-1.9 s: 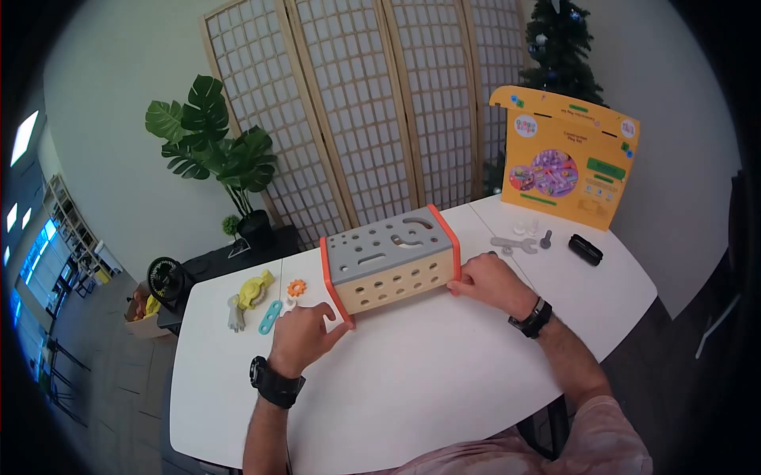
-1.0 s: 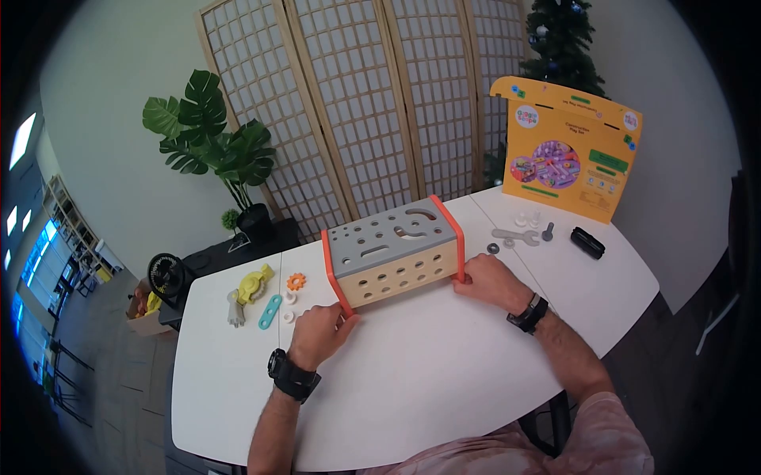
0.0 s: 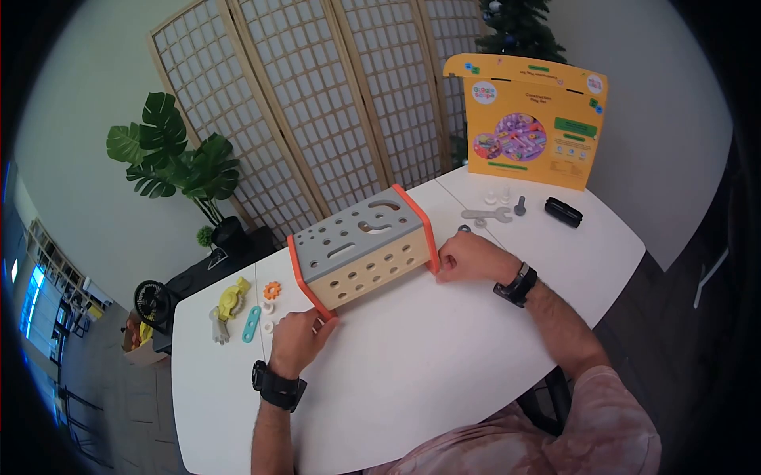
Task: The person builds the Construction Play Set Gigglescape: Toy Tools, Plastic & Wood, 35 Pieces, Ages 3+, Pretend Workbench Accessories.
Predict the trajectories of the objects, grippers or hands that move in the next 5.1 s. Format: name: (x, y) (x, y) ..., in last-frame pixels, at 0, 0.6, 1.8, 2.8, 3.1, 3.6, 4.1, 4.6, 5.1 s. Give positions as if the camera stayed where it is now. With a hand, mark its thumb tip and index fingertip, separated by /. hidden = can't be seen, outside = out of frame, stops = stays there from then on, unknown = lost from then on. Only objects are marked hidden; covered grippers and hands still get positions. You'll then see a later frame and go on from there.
gray toy wrench: (486, 215) (468, 214) (437, 176) (461, 176) (475, 201) (443, 231) (455, 221) (445, 184) (432, 175)
left hand: (334, 322)/(322, 324) (258, 324)/(254, 321) (267, 319)/(265, 319) (260, 336)/(257, 337) (274, 332)/(264, 333) (311, 294)/(314, 279) (293, 273)/(311, 280) (309, 267)/(325, 273) (309, 243)/(330, 263)
right hand: (446, 270)/(454, 268) (476, 214)/(473, 210) (470, 185)/(481, 180) (470, 196)/(465, 178) (464, 217)/(459, 213) (435, 243)/(428, 250) (438, 225)/(426, 220) (435, 187)/(424, 202) (425, 179)/(417, 200)

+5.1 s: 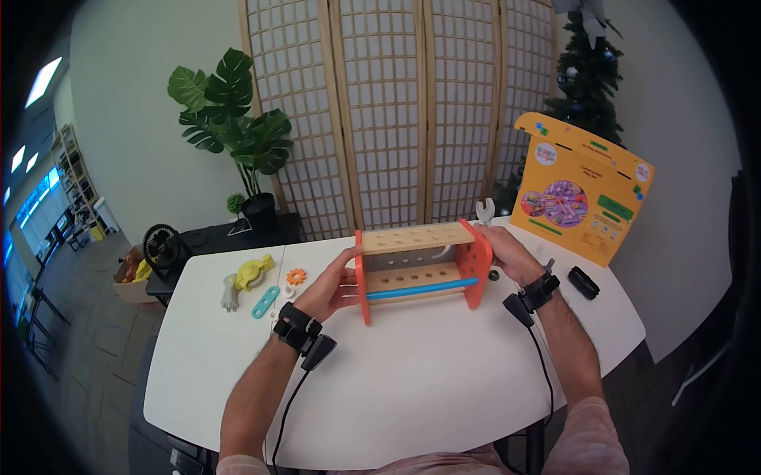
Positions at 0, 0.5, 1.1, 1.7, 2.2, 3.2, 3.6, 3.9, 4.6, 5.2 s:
gray toy wrench: (485, 216) (491, 210) (542, 231) (434, 310) (386, 335) (389, 344) (396, 357) (409, 354) (408, 336) (400, 328)
white toy nut: (275, 313) (275, 313) (283, 320) (292, 326) (327, 342) (355, 329) (366, 329) (381, 329) (379, 313) (378, 305)
white toy bolt: (289, 291) (289, 291) (289, 291) (289, 291) (289, 291) (289, 291) (289, 291) (289, 291) (324, 286) (355, 279)
left hand: (359, 243)/(368, 268) (360, 241)/(373, 271) (278, 306)/(271, 303) (312, 320)/(314, 317) (351, 333)/(353, 335) (355, 318)/(364, 328) (323, 288)/(333, 308) (282, 289)/(272, 277) (324, 288)/(319, 280) (357, 283)/(354, 269)
right hand: (478, 218)/(463, 235) (482, 215)/(469, 230) (543, 240)/(536, 245) (462, 311)/(447, 290) (417, 339)/(400, 319) (404, 363)/(394, 350) (405, 366)/(390, 362) (417, 363)/(406, 361) (415, 343)/(407, 341) (405, 335)/(399, 332)

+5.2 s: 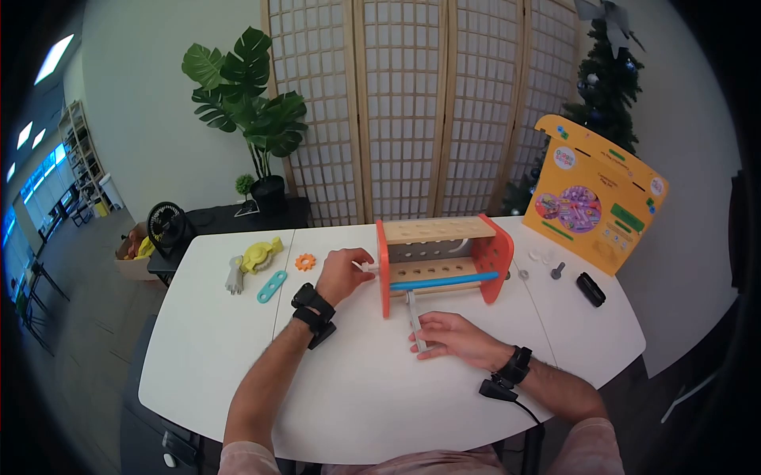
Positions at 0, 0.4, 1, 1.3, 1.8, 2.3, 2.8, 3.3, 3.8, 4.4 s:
gray toy wrench: (415, 322) (408, 301) (405, 284) stops
white toy nut: (409, 298) (405, 273) (400, 267) hidden hidden hidden hidden hidden hidden hidden
white toy bolt: (370, 268) (383, 266) (387, 266) hidden hidden hidden hidden (385, 261) (385, 261) hidden
right hand: (421, 329)/(413, 325) (412, 304)/(407, 294) (408, 300)/(403, 286) stops

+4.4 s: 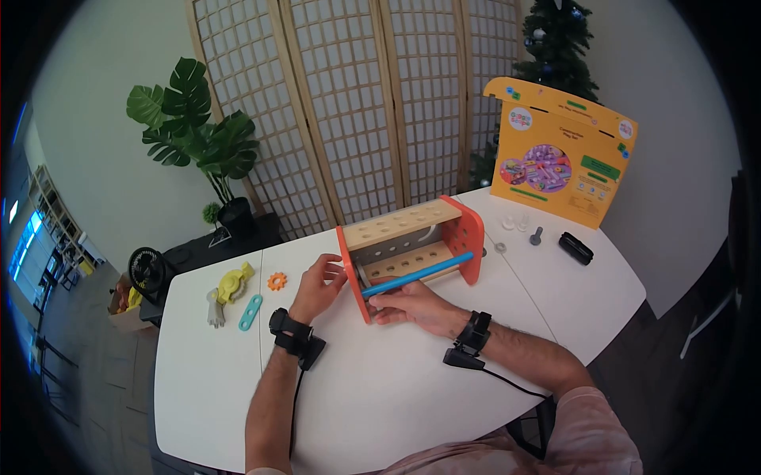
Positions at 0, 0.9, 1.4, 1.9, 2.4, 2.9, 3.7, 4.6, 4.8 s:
wooden toy workbench with orange ends: (410, 252) (410, 252) (410, 252) (407, 252) (390, 258) (374, 260) stops
gray toy wrench: (366, 283) (365, 283) (364, 282) (363, 284) (389, 321) (415, 314) (376, 290) (369, 293) (369, 293)
dark gray toy nut: (485, 252) (485, 252) (485, 252) (485, 252) (485, 252) (485, 252) (485, 252) (482, 265) (484, 271)
left hand: (345, 271)/(341, 257) (346, 274)/(343, 267) (344, 274)/(341, 266) (331, 239)/(329, 224) (343, 277)/(333, 253) (359, 311)/(353, 300) (374, 298)/(367, 303) (366, 298)/(365, 311) (366, 299)/(365, 311)
right hand: (375, 297)/(368, 289) (375, 295)/(368, 289) (374, 295)/(366, 291) (372, 295)/(364, 293) (410, 326)/(401, 324) (430, 324)/(418, 323) (493, 265)/(488, 264) (492, 268)/(489, 261) (489, 277)/(491, 267)

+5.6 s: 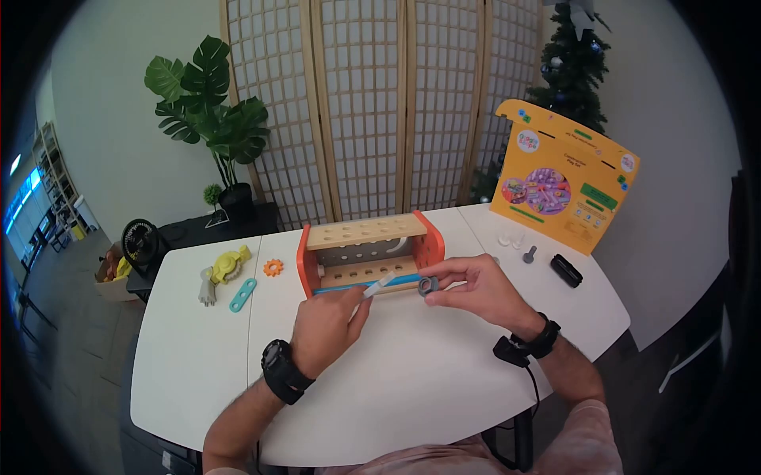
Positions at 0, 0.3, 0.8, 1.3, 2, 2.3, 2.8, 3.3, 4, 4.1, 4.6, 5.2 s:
gray toy wrench: (371, 291) (379, 294) (377, 296) (381, 300) (390, 313) (407, 335) (410, 334) (397, 317) (396, 303) (393, 302) (392, 301) (386, 292)
dark gray toy nut: (428, 285) (414, 286) (414, 290) (409, 295) (415, 305) (418, 307) (416, 301) (398, 285) (397, 275) (395, 273) (392, 273) (386, 264)
dark gray toy bolt: (529, 255) (529, 255) (529, 255) (529, 255) (529, 255) (529, 255) (529, 255) hidden hidden hidden (396, 183) (380, 216)
left hand: (364, 303)/(359, 297) (364, 307)/(373, 279) (355, 309)/(367, 283) (357, 311)/(371, 289) (374, 320)/(386, 300) (411, 343)/(408, 335) (414, 343)/(415, 345) (400, 323)/(400, 317) (397, 306)/(395, 293) (396, 304)/(392, 291) (395, 304)/(394, 292) (387, 289)/(388, 284)
right hand: (430, 296)/(419, 271) (421, 297)/(419, 273) (420, 300)/(420, 280) (423, 294)/(415, 283) (426, 301)/(413, 285) (423, 297)/(431, 296) (417, 309)/(430, 296) (491, 243)/(496, 238) (531, 262)/(529, 260) (526, 257)/(523, 255) (396, 186)/(395, 176) (379, 211)/(378, 208)

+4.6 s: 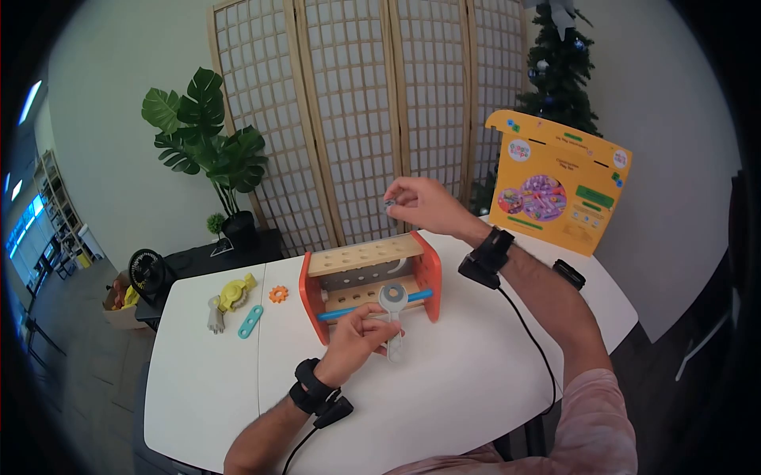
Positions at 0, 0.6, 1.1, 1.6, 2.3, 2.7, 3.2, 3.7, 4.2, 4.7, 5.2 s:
gray toy wrench: (394, 321) (387, 312) (381, 302) (386, 293) (388, 288) (387, 284) stops
dark gray toy nut: (394, 293) (385, 285) (384, 279) (383, 271) hidden hidden hidden hidden hidden hidden hidden
dark gray toy bolt: (390, 207) (377, 239) (377, 245) stops
left hand: (397, 323)/(395, 311) (388, 309)/(389, 304) (382, 293)/(390, 296) (384, 281)/(392, 286) (387, 270)/(391, 270) (386, 266)/(390, 263) (383, 264)/(387, 257) (378, 261)/(385, 255) stops
right hand: (391, 209)/(389, 199) (377, 234)/(376, 231) (380, 244)/(379, 238) (379, 235)/(378, 232) (378, 236)/(376, 232) (379, 238)/(378, 234) (376, 238)/(381, 234) (374, 230)/(386, 233) (374, 231)/(383, 233) (372, 241)/(380, 233) (372, 235)/(379, 228)

